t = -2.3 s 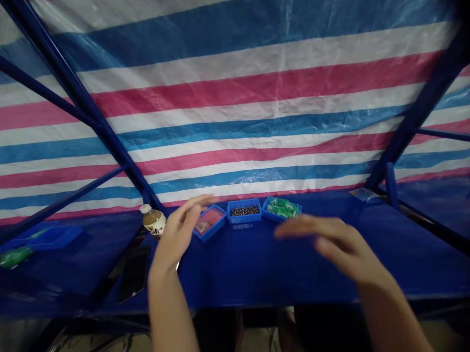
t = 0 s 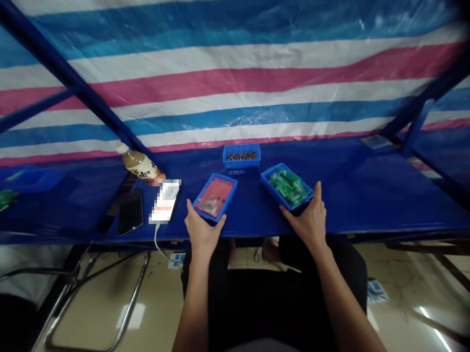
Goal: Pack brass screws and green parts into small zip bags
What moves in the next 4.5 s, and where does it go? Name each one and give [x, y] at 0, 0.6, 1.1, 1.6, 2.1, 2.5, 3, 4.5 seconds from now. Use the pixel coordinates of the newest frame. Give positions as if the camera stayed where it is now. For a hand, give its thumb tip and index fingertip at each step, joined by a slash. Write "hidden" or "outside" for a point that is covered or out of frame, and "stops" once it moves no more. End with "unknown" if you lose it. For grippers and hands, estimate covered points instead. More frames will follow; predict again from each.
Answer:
blue plastic tray: [215, 198] [215, 201] [231, 179] [230, 167] [217, 170] [195, 158] [200, 164] [200, 163]
blue plastic tray: [287, 188] [288, 191] [268, 175] [263, 167] [282, 163] [301, 163] [306, 165] [306, 164]
bunch of pink zip bags: [214, 197] [214, 200] [244, 180] [242, 183] [231, 187] [231, 187] [231, 187] [224, 176]
bunch of bagged green parts: [288, 187] [291, 190] [258, 185] [259, 205] [272, 201] stops
left hand: [223, 216]/[187, 201] [219, 220]/[193, 205] [232, 201]/[239, 181] [218, 191]/[238, 187] [202, 192]/[223, 185] [198, 180]/[186, 158] [209, 173]/[176, 165] [223, 183]/[218, 180]
right hand: [283, 207]/[320, 184] [284, 209]/[315, 191] [273, 199]/[268, 178] [284, 192]/[262, 185] [300, 189]/[281, 179] [302, 184]/[324, 159] [302, 178]/[334, 165] [252, 184]/[252, 170]

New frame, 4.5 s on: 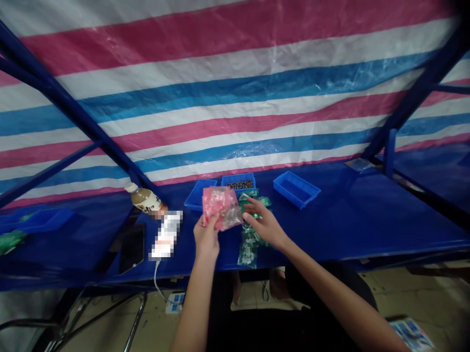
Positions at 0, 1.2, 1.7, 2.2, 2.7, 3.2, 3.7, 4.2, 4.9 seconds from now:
bunch of pink zip bags: [221, 207] [265, 216] [260, 211] [228, 203] [226, 205] [219, 208] [234, 210] [242, 205] [250, 203]
bunch of bagged green parts: [253, 231] [253, 231] [253, 231] [255, 221] [250, 224] [250, 224] [252, 229] [260, 233] [264, 239]
left hand: [221, 213]/[216, 210] [266, 218]/[256, 212] [257, 212]/[251, 203] [222, 210]/[220, 206] [229, 213]/[218, 204] [219, 203]/[216, 200] [239, 212]/[227, 197] [250, 206]/[238, 195] [243, 206]/[238, 195]
right hand: [246, 214]/[247, 199] [268, 219]/[261, 211] [266, 212]/[262, 200] [252, 225]/[255, 201] [243, 225]/[244, 206] [251, 215]/[253, 200] [253, 213]/[256, 198] [257, 203]/[260, 190] [267, 200]/[275, 182]

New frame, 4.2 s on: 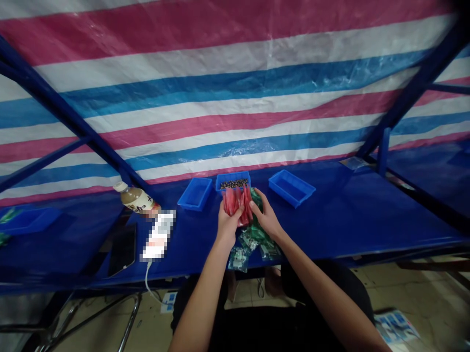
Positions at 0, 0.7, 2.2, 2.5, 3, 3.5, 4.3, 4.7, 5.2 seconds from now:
bunch of pink zip bags: [237, 204] [245, 203] [233, 200] [233, 201] [233, 200] [243, 195] [238, 201] [216, 192] [192, 194]
bunch of bagged green parts: [254, 234] [259, 239] [240, 226] [240, 226] [239, 223] [244, 220] [235, 226] [235, 226] [229, 228]
left hand: [245, 205]/[233, 194] [238, 205]/[233, 194] [227, 219]/[225, 206] [232, 228]/[227, 208] [239, 232]/[236, 209] [230, 220]/[227, 206] [227, 199]/[226, 188] [207, 193]/[199, 183] [187, 198]/[173, 189]
right hand: [252, 203]/[255, 189] [263, 200]/[271, 181] [264, 209]/[264, 198] [263, 209]/[264, 193] [270, 202]/[265, 194] [267, 200]/[270, 191] [265, 203]/[274, 192] [267, 202]/[275, 189] [223, 219]/[222, 208]

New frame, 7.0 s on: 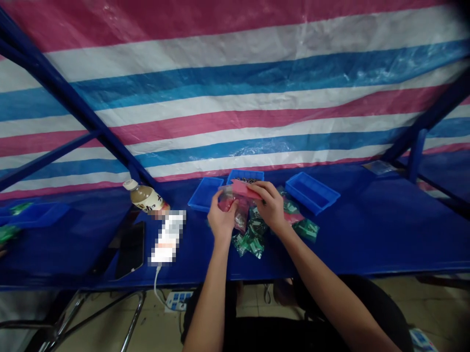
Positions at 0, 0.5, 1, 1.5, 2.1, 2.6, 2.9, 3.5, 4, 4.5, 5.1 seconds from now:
bunch of pink zip bags: [237, 200] [235, 194] [242, 207] [232, 208] [230, 209] [231, 209] [231, 209] [231, 209] [231, 209] [234, 212] [237, 213]
left hand: [236, 200]/[223, 192] [219, 199]/[213, 192] [227, 204]/[221, 191] [239, 210]/[234, 200] [256, 207]/[256, 200] [282, 225]/[285, 209] [273, 209]/[272, 200] [261, 202]/[258, 190] [284, 229]/[288, 214] [255, 210]/[250, 198] [250, 214]/[243, 203]
right hand: [259, 192]/[251, 186] [274, 187]/[269, 179] [244, 206]/[239, 197] [262, 194]/[257, 184] [279, 216]/[280, 198] [305, 200]/[303, 190] [310, 202]/[306, 187] [296, 206]/[297, 193] [312, 201]/[305, 191] [277, 220]/[275, 203] [260, 195]/[263, 180]

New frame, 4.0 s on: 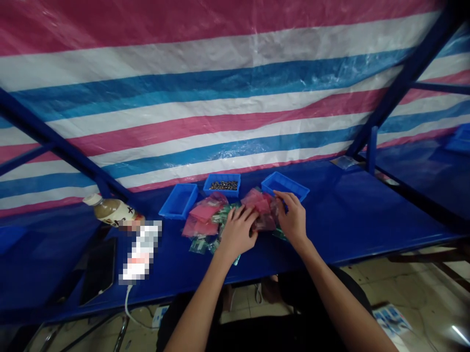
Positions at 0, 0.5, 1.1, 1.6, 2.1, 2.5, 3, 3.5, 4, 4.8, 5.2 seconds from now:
blue plastic tray: [222, 184] [222, 184] [222, 184] [219, 184] [233, 181] [238, 198] [230, 197] [235, 195] [237, 189] [237, 182] [220, 174]
pile of brass screws: [224, 186] [224, 186] [224, 186] [219, 186] [234, 182] [237, 200] [229, 207] [231, 210] stops
left hand: [258, 230]/[261, 215] [229, 214]/[225, 202] [225, 219]/[218, 208] [226, 223]/[223, 210] [220, 209]/[219, 207] [215, 207]/[213, 203] [211, 212]/[210, 201] [221, 216]/[212, 207] [222, 217]/[214, 208] [223, 217]/[214, 205] [223, 222]/[219, 208]
right hand: [280, 200]/[274, 191] [252, 222]/[249, 205] [235, 198]/[237, 183] [223, 196]/[221, 169] [239, 192]/[234, 158] [249, 206]/[231, 188] [247, 204]/[219, 216] [250, 205]/[228, 212] [250, 202]/[231, 201] [250, 190]/[231, 181] [228, 185]/[220, 162]

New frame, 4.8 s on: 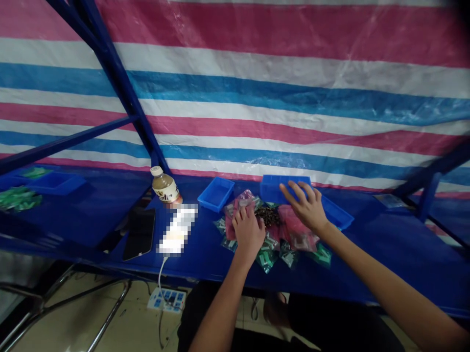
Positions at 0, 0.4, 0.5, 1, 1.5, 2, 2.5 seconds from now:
blue plastic tray: [285, 190] [258, 178] [258, 180] [260, 183] stops
left hand: [260, 220]/[252, 206] [258, 224]/[255, 210] [258, 224]/[255, 210] [257, 224]/[256, 210] [279, 222]/[281, 210] [282, 217]/[276, 208] [276, 207]/[270, 211]
right hand: [293, 201]/[281, 187] [263, 190]/[261, 166] [262, 191]/[260, 169] [275, 196]/[275, 181] [290, 222]/[287, 210] [287, 225]/[285, 211] [286, 226]/[284, 211]

